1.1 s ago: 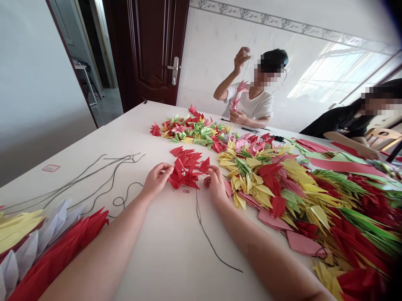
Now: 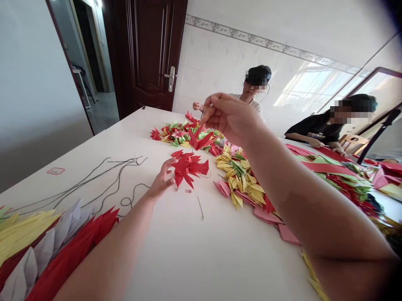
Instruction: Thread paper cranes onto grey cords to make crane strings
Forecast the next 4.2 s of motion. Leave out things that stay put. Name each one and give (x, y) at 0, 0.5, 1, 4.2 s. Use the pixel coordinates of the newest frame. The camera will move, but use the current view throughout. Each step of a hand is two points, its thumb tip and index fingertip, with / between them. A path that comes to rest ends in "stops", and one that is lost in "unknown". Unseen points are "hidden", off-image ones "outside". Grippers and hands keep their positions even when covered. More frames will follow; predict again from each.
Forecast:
string of red paper cranes: (190, 159) (181, 138) (153, 150) (164, 160)
left hand: (176, 179)/(177, 159) (168, 168)/(180, 161) (141, 156)/(141, 153) unknown
right hand: (211, 98)/(208, 105) (210, 39)/(200, 44) (201, 127)/(200, 129) (162, 182)/(158, 184)

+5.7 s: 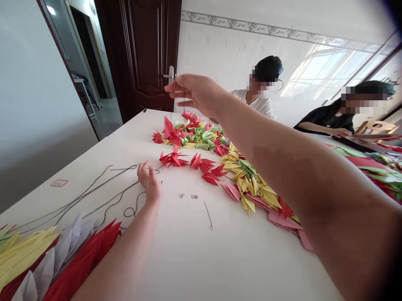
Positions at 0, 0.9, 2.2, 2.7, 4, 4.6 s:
string of red paper cranes: (171, 150) (153, 159) (158, 153) stops
long grey cord: (113, 198) (112, 201) (114, 199) (122, 196) (129, 192) (126, 193)
left hand: (149, 167)/(150, 161) (147, 171)/(135, 161) (168, 172)/(161, 163) (170, 172)/(161, 161) (172, 173)/(169, 169) (171, 173)/(168, 168)
right hand: (177, 78)/(170, 86) (144, 79)/(138, 90) (218, 137)/(216, 139) (229, 250)/(219, 246) (266, 198)/(263, 194) (273, 195)/(272, 191)

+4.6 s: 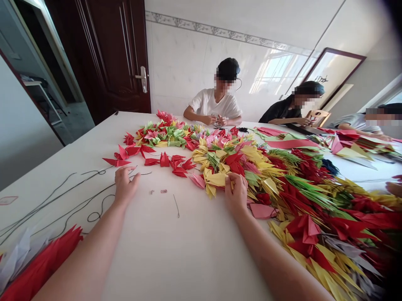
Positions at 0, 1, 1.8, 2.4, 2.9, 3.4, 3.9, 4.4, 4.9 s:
string of yellow paper cranes: (215, 181) (213, 189) (220, 191) (218, 196) (217, 198) (215, 198) (214, 198) (214, 198) (220, 191)
long grey cord: (88, 200) (94, 197) (95, 196) stops
left hand: (138, 173)/(136, 169) (139, 173)/(135, 169) (140, 173)/(137, 170) (141, 174)/(140, 173) (141, 175)/(141, 175) stops
right hand: (227, 179)/(227, 176) (216, 182)/(219, 191) (224, 179)/(233, 195) (225, 182)/(224, 200) (223, 181)/(223, 199) (229, 179)/(228, 197) (226, 181)/(226, 199) (228, 181)/(226, 199) (263, 169)/(247, 186)

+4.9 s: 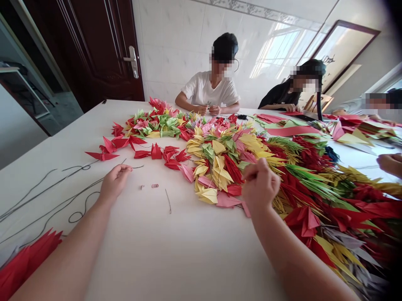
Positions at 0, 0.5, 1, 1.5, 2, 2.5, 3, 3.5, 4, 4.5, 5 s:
string of yellow paper cranes: (214, 186) (209, 188) (221, 180) (224, 183) (221, 186) (222, 182) (223, 180) (238, 173) (220, 194) stops
right hand: (262, 161)/(244, 180) (217, 185)/(222, 189) (250, 151)/(253, 155) (255, 154)/(259, 154) (226, 180)/(223, 182) (230, 171)/(228, 171) (232, 165)/(230, 167) (255, 155)/(254, 157) (240, 172)/(239, 175) (219, 179)/(221, 181) (222, 173)/(224, 176)

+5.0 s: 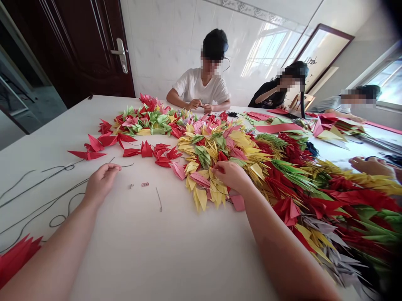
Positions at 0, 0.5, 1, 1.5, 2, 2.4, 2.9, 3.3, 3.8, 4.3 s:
string of yellow paper cranes: (210, 193) (209, 194) (209, 195) (217, 186) (221, 210) (222, 208) (228, 204) (236, 200) (196, 205) (180, 216)
right hand: (212, 169)/(214, 172) (216, 173)/(215, 175) (213, 192)/(208, 188) (227, 179)/(229, 184) (229, 180)/(224, 177) (223, 173)/(224, 176) unknown

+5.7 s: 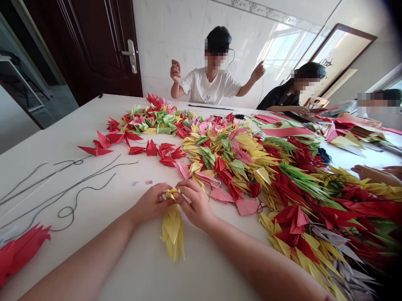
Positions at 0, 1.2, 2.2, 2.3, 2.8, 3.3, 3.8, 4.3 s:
string of yellow paper cranes: (173, 223) (155, 190) (179, 205) (180, 209) (180, 208) (164, 203) (239, 180) (218, 183)
left hand: (177, 198)/(172, 198) (139, 163)/(137, 174) (182, 199)/(178, 206) (182, 200)/(176, 208) (166, 181)/(167, 194) (166, 180)/(172, 187) (185, 219)/(186, 197) (161, 178)/(161, 166)
right hand: (180, 189)/(179, 194) (221, 193)/(226, 196) (184, 180)/(187, 187) (183, 180)/(187, 188) (175, 205)/(178, 202) (187, 182)/(186, 189) (305, 142)/(309, 139) (281, 116)/(279, 117)

